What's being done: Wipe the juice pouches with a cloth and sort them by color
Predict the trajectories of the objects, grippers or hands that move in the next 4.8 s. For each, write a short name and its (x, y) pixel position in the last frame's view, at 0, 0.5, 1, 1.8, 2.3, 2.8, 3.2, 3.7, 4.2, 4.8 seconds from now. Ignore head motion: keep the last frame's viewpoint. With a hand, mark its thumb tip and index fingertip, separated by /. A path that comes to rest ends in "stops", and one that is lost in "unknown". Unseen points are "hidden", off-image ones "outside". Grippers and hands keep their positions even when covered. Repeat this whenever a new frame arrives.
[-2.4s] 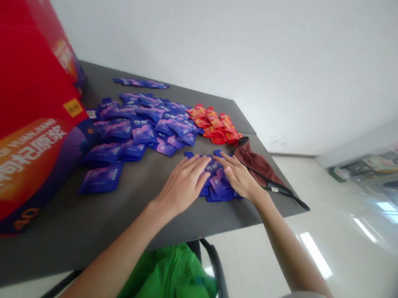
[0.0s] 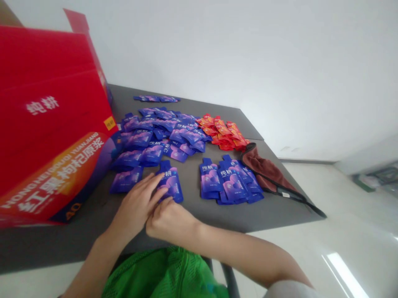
purple juice pouch: (170, 184) (170, 183) (162, 186) (157, 181) (153, 180) stops
purple juice pouch: (178, 152) (177, 153) (177, 168) (178, 177) (175, 184) (175, 184) (175, 184) hidden hidden hidden
purple juice pouch: (152, 154) (152, 154) (152, 154) (152, 154) (156, 155) (154, 158) (149, 167) (158, 181) (157, 176) (161, 179)
purple juice pouch: hidden hidden (188, 151) (188, 151) (187, 151) (190, 157) (188, 179) (180, 181) (182, 176) (187, 178)
left hand: (163, 191)/(163, 175) (181, 200)/(180, 181) (170, 207)/(172, 189) (168, 199)/(165, 181) (146, 167)/(152, 153) (150, 165)/(159, 164) (124, 188)/(143, 182) (158, 202)/(162, 188) (167, 186)/(165, 169) (165, 205)/(164, 185)
right hand: (158, 215)/(157, 211) (179, 162)/(176, 153) (173, 177)/(172, 178) (166, 181)/(176, 167) (189, 159)/(189, 150) (193, 154)/(189, 153) (195, 184)/(189, 178) (166, 204)/(176, 187) (165, 185)/(170, 165) (185, 173)/(181, 158)

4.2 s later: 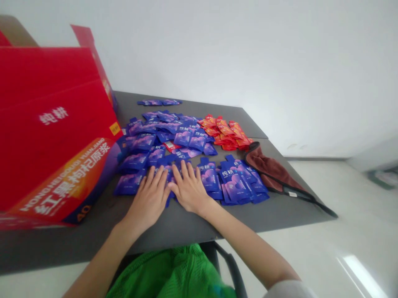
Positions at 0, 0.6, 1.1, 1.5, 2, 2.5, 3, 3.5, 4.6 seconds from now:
purple juice pouch: (160, 178) (164, 181) (170, 181) (172, 180) (169, 182) stops
purple juice pouch: (186, 152) (186, 152) (186, 152) (186, 152) (184, 154) (187, 154) (180, 137) (186, 186) (192, 176)
left hand: (170, 187)/(168, 171) (169, 207)/(167, 187) (173, 202)/(175, 186) (174, 202)/(178, 183) (167, 206)/(170, 193) (168, 205)/(170, 192) (169, 205)/(171, 192) (164, 204)/(166, 187) (167, 206)/(175, 191)
right hand: (169, 186)/(173, 167) (189, 175)/(184, 160) (200, 192)/(198, 183) (200, 180)/(195, 173) (185, 163)/(171, 152) (188, 161)/(175, 149) (183, 134)/(183, 132) (178, 167)/(185, 162) (205, 146)/(211, 135)

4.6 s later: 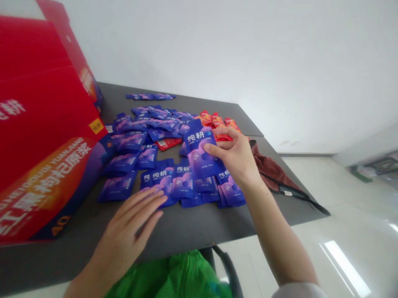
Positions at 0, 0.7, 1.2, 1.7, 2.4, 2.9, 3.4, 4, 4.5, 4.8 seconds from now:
purple juice pouch: (201, 151) (172, 179) (172, 176) (170, 178) (174, 177) (174, 177) (174, 177) hidden hidden hidden
purple juice pouch: hidden (191, 147) (186, 148) (177, 158) (157, 177) (158, 179) (157, 179) (157, 175) (156, 174) (154, 176)
purple juice pouch: hidden hidden hidden hidden (209, 147) (207, 145) (202, 139) (181, 174) (188, 172) (191, 177)
left hand: (159, 214)/(167, 196) (169, 201)/(173, 185) (180, 201)/(181, 178) (172, 198)/(173, 175) (167, 204)/(165, 182) (167, 204)/(167, 183) (168, 204)/(168, 184) (168, 205)/(165, 182) (186, 190)/(184, 174) (192, 195)/(194, 173)
right hand: (201, 146)/(208, 133) (193, 143)/(199, 138) (191, 142)/(198, 128) unknown

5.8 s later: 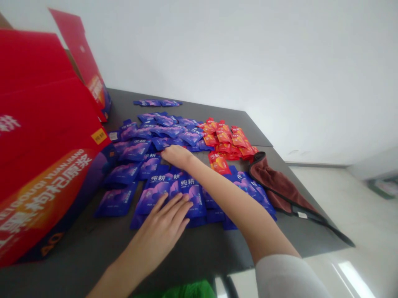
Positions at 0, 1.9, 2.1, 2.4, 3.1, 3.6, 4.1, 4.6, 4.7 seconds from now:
purple juice pouch: (154, 192) (154, 192) (154, 192) (154, 192) (154, 192) (162, 191) (161, 190) (160, 189) (158, 192)
red juice pouch: (171, 154) (233, 120) (227, 134) (226, 135) (223, 137) stops
purple juice pouch: hidden (199, 137) (199, 137) (198, 136) (202, 140) (188, 191) (185, 187) (187, 185) (188, 188)
right hand: (167, 155)/(165, 156) (243, 128)/(238, 133) (232, 135)/(231, 139) (198, 143)/(201, 134) (213, 159)/(204, 148) (179, 224)/(180, 204) (192, 214)/(185, 200) (185, 238)/(185, 198) (190, 231)/(185, 208)

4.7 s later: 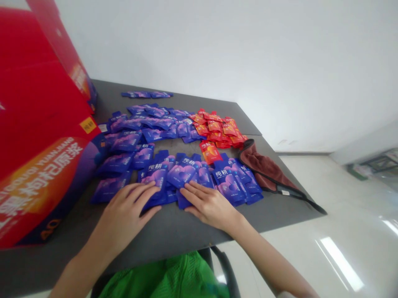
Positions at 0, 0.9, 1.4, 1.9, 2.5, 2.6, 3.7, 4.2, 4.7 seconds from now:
purple juice pouch: hidden hidden (184, 127) (183, 147) (181, 177) (177, 175) (182, 173) stops
purple juice pouch: hidden hidden hidden hidden (164, 138) (164, 138) hidden (163, 181) (164, 182)
left hand: (160, 204)/(159, 188) (158, 204)/(157, 186) (151, 207)/(146, 185) (149, 202)/(143, 180) (161, 203)/(154, 178) (163, 204)/(156, 178) (154, 198)/(153, 181) (156, 205)/(157, 182) (166, 201)/(165, 182)
right hand: (185, 209)/(180, 191) (176, 207)/(172, 195) (188, 133)/(182, 120) unknown

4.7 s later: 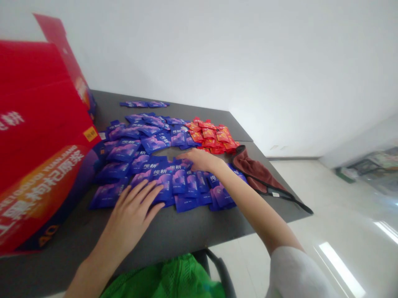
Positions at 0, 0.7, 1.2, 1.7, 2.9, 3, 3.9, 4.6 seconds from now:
purple juice pouch: (162, 186) (161, 182) (163, 182) (159, 181) (157, 177) (157, 177) hidden hidden
purple juice pouch: (185, 165) (184, 171) (198, 148) (180, 185) (179, 177) (179, 177) hidden hidden
purple juice pouch: hidden hidden hidden (153, 144) (151, 144) (152, 148) (161, 175) (168, 179)
left hand: (163, 204)/(163, 186) (162, 201)/(161, 184) (162, 201)/(161, 183) (166, 205)/(166, 186) (144, 224)/(150, 212) (143, 219)/(145, 202) (159, 199)/(159, 175) (148, 185)/(146, 172)
right hand: (195, 165)/(178, 157) (196, 156)/(194, 156) (211, 145)/(200, 141) (194, 191)/(183, 181) (153, 149)/(152, 138) unknown

